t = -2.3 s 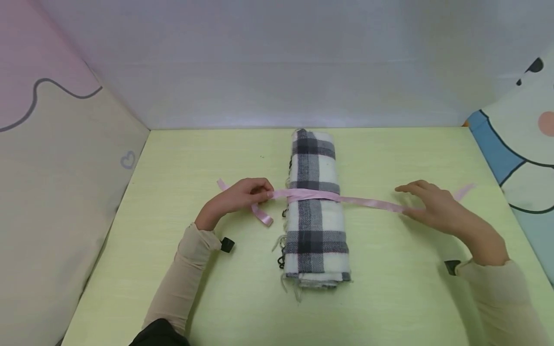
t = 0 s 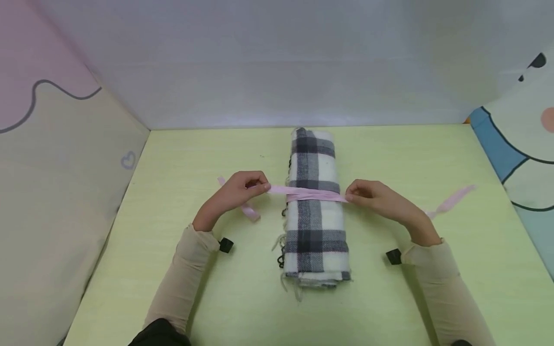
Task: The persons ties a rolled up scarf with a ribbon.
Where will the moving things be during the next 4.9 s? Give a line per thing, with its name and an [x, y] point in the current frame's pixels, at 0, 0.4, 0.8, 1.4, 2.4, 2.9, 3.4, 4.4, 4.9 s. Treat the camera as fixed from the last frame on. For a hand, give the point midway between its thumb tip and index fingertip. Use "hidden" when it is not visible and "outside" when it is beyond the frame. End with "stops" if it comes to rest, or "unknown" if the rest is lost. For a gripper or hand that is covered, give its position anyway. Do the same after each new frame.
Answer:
left hand: [266, 190] [239, 183] [219, 184] [224, 196] [250, 212] [269, 215] [270, 207] [258, 178] [254, 181]
right hand: [346, 198] [359, 199] [378, 197] [377, 199] [372, 201] [359, 215] [357, 209] [369, 182] [381, 183]

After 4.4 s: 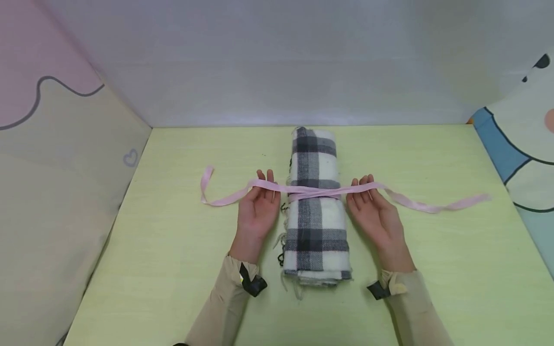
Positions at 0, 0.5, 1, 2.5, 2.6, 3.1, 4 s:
left hand: [259, 176] [254, 180] [251, 178] [285, 176] [287, 175] [296, 170] unknown
right hand: [369, 181] [381, 183] [384, 181] [344, 175] [341, 175] [336, 175] unknown

